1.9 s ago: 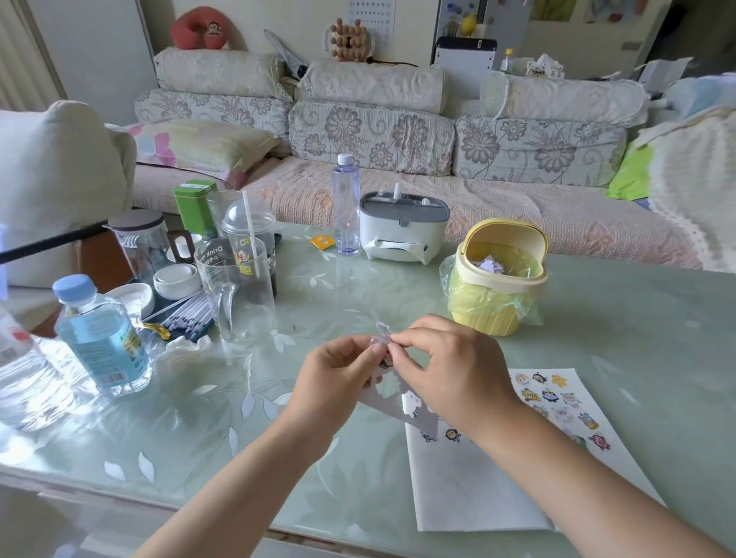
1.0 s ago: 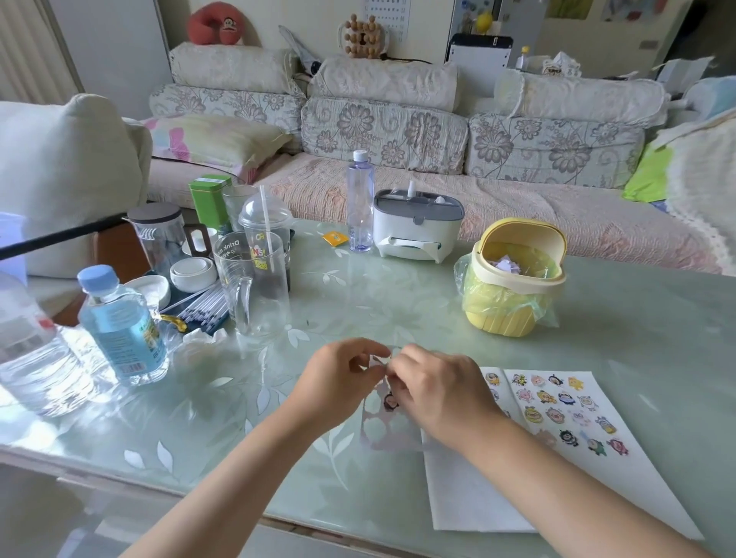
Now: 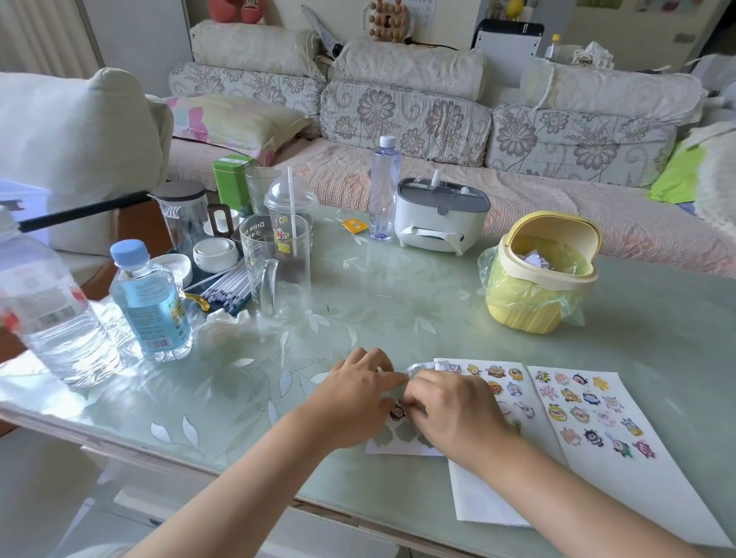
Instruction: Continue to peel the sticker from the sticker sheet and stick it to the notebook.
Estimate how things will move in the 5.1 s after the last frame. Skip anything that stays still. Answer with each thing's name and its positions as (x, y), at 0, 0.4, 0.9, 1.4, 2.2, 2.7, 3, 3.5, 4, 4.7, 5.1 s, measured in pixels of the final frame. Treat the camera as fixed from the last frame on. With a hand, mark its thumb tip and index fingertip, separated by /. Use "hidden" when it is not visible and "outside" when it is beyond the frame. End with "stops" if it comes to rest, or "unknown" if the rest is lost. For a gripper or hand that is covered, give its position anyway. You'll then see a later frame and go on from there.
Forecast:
white sticker sheet: (399, 419) (399, 417) (400, 403) (381, 373) stops
red cartoon sticker: (398, 411) (399, 410) (437, 373) (473, 367) (536, 357) (551, 365) (550, 353) (542, 341) (545, 342) (549, 347) (549, 351)
left hand: (394, 393)/(414, 375) (393, 394)/(412, 379) (398, 361)/(410, 341) (485, 420)/(478, 360) (526, 356)/(530, 369) (548, 363)/(549, 375) (544, 352)/(550, 363) (539, 340)/(539, 352) (545, 345)/(541, 357) (545, 347)/(540, 362) (545, 352)/(543, 365)
right hand: (415, 409)/(414, 407) (413, 399)/(412, 404) (443, 380)/(444, 376) (513, 384)/(512, 384) (546, 352)/(543, 361) (550, 368)/(557, 372) (553, 361)/(567, 366) (549, 344)/(546, 350) (551, 343)/(549, 355) (557, 344)/(554, 357) (555, 351)/(558, 365)

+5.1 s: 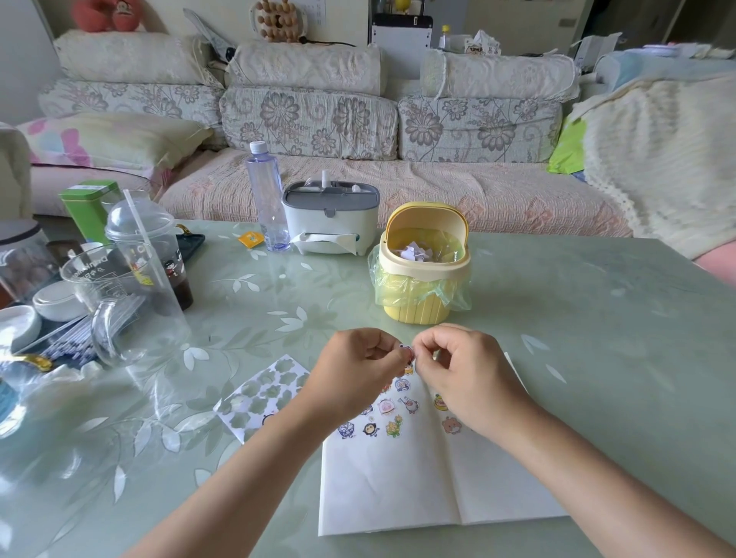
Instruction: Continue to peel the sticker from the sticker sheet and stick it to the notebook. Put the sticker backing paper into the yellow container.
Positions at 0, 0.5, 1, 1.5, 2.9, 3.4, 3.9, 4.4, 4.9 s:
red cartoon sticker: (408, 350) (409, 340) (405, 343) (405, 334) (392, 328) (414, 343) (420, 348) (423, 426) (412, 432)
left hand: (407, 351)/(404, 366) (408, 341)/(403, 345) (398, 343)/(402, 357) (398, 338)/(398, 348) (376, 329)/(377, 335) (393, 340)/(407, 358) (421, 349)/(426, 366) (397, 408)/(419, 387) (393, 409)/(416, 387)
right hand: (416, 348)/(417, 364) (416, 336)/(412, 354) (412, 342)/(409, 355) (411, 330)/(406, 336) (395, 317)/(394, 337) (430, 332)/(414, 346) (421, 346)/(422, 354) (419, 418)/(431, 434) (408, 427)/(420, 429)

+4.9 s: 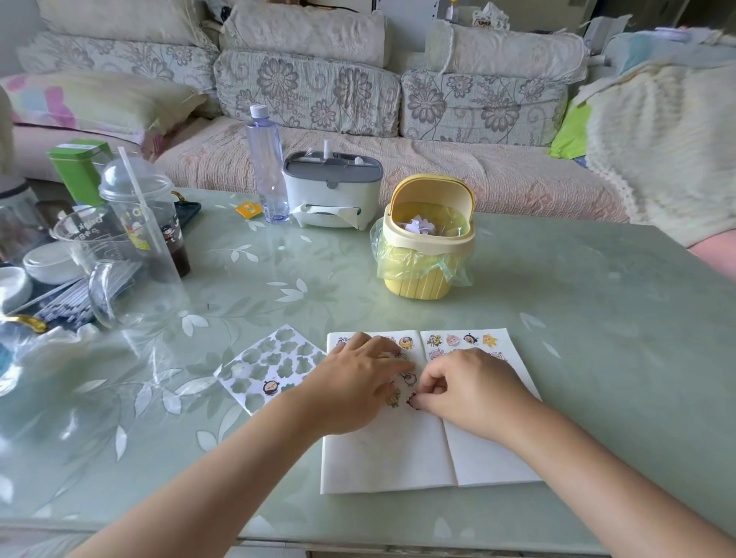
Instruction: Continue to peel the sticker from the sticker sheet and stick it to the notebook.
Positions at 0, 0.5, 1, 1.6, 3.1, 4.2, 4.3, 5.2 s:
white sticker sheet: (271, 370) (271, 370) (271, 370) (271, 370) (277, 379) (259, 351) (257, 355) (252, 371)
dark round cartoon sticker: (270, 388) (270, 388) (270, 388) (270, 388) (271, 387) (269, 341) (265, 344) hidden
left hand: (394, 379)/(417, 359) (386, 399)/(408, 396) (395, 431)/(419, 402) (391, 429)/(415, 399) (254, 407)/(270, 358) (254, 352)/(260, 366) (254, 350)/(260, 366) (250, 350)/(249, 368)
right hand: (409, 396)/(421, 397) (431, 415)/(432, 423) (429, 430)/(415, 395) (434, 458)/(426, 424) (293, 388)/(285, 364) (260, 357)/(261, 337) (259, 356)/(258, 343) (264, 346)/(269, 355)

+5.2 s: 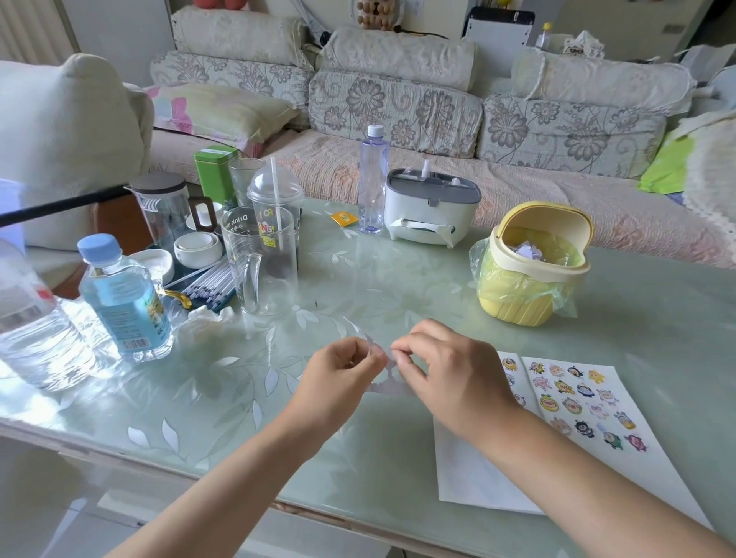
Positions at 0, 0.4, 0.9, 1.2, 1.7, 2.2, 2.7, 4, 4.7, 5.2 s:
white sticker sheet: (385, 370) (377, 395) (380, 395) (383, 405) (389, 404) (410, 389) stops
dark round cartoon sticker: hidden hidden hidden hidden (407, 387) (452, 346) (493, 339) (506, 326) (506, 325) (509, 330)
left hand: (382, 351)/(382, 368) (375, 383)/(382, 365) (374, 394)/(385, 365) (369, 403)/(396, 382) (377, 380)/(398, 372) (451, 347)/(449, 337) (486, 340)/(489, 347) (500, 325)/(504, 342) (497, 323)/(499, 342) (500, 330)/(499, 345)
right hand: (399, 349)/(399, 359) (390, 390)/(398, 397) (395, 389)/(391, 390) (397, 411)/(395, 405) (421, 387)/(409, 386) (466, 343)/(458, 342) (497, 341)/(497, 351) (509, 324)/(506, 332) (512, 322)/(503, 331) (509, 331)/(510, 341)

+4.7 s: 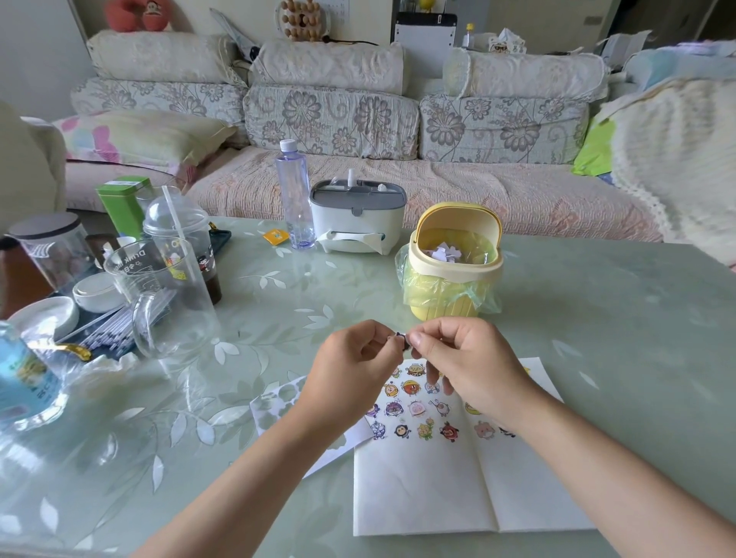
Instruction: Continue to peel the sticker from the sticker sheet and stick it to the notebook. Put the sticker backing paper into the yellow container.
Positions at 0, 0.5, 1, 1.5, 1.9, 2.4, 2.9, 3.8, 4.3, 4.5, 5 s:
dark round cartoon sticker: (403, 338) (405, 344) (407, 343) (408, 343) (409, 344) (408, 340) (409, 342) (411, 340) (421, 324) (426, 322) (395, 298)
small white sticker backing paper: hidden hidden hidden hidden hidden hidden hidden hidden hidden (430, 320) (457, 258)
left hand: (398, 336)/(401, 357) (402, 344)/(401, 359) (400, 341)/(402, 354) (404, 341)/(405, 359) (406, 341)/(405, 359) (404, 338)/(406, 354) (405, 341)/(407, 355) (405, 340)/(409, 353) (419, 325)/(421, 339) (427, 322)/(429, 333) (397, 288)/(387, 306)
right hand: (414, 333)/(404, 344) (411, 343)/(410, 354) (418, 343)/(418, 359) (414, 335)/(409, 346) (415, 337)/(408, 349) (419, 331)/(408, 342) (418, 339)/(412, 350) (417, 343)/(414, 350) (427, 323)/(423, 326) (435, 321)/(429, 325) (464, 257)/(460, 264)

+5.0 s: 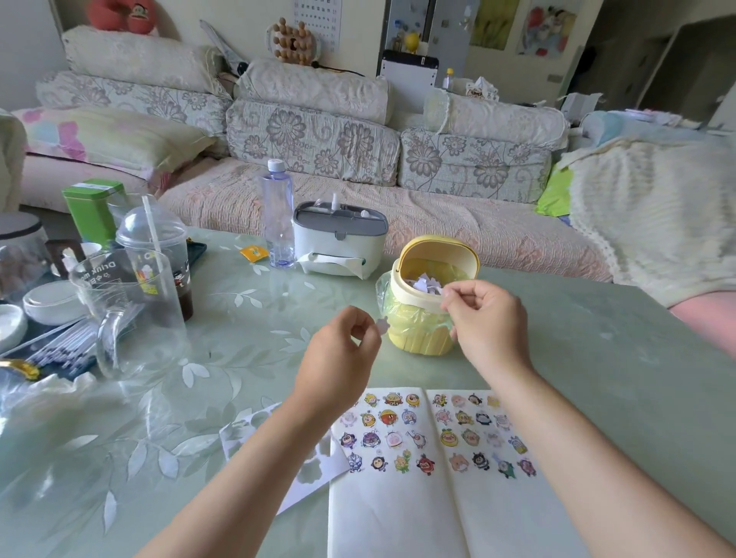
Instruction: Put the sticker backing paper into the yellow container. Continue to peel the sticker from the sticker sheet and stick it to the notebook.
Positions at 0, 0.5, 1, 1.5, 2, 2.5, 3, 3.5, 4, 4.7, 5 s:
white sticker sheet: (287, 454) (287, 454) (287, 454) (287, 454) (262, 428) (254, 433) stops
dark round cartoon sticker: (381, 327) (369, 321) (377, 373) (367, 408) (362, 483) (347, 490) stops
left hand: (383, 317)/(373, 335) (367, 317)/(353, 329) (374, 379)/(369, 374) (359, 403)/(361, 421) (311, 448)/(329, 426) (344, 495)/(360, 441) (340, 500)/(352, 452) (344, 543)/(360, 502) (357, 534)/(356, 490) (359, 549)/(354, 507) (343, 535)/(350, 506)
right hand: (447, 290)/(443, 296) (404, 302)/(401, 316) (380, 375)/(377, 390) (375, 401)/(375, 423) (364, 474)/(378, 488) (345, 479)/(363, 485) (349, 488)/(357, 473) (376, 532)/(355, 477) (380, 547)/(365, 506) (370, 541)/(352, 473) (374, 542)/(359, 493)

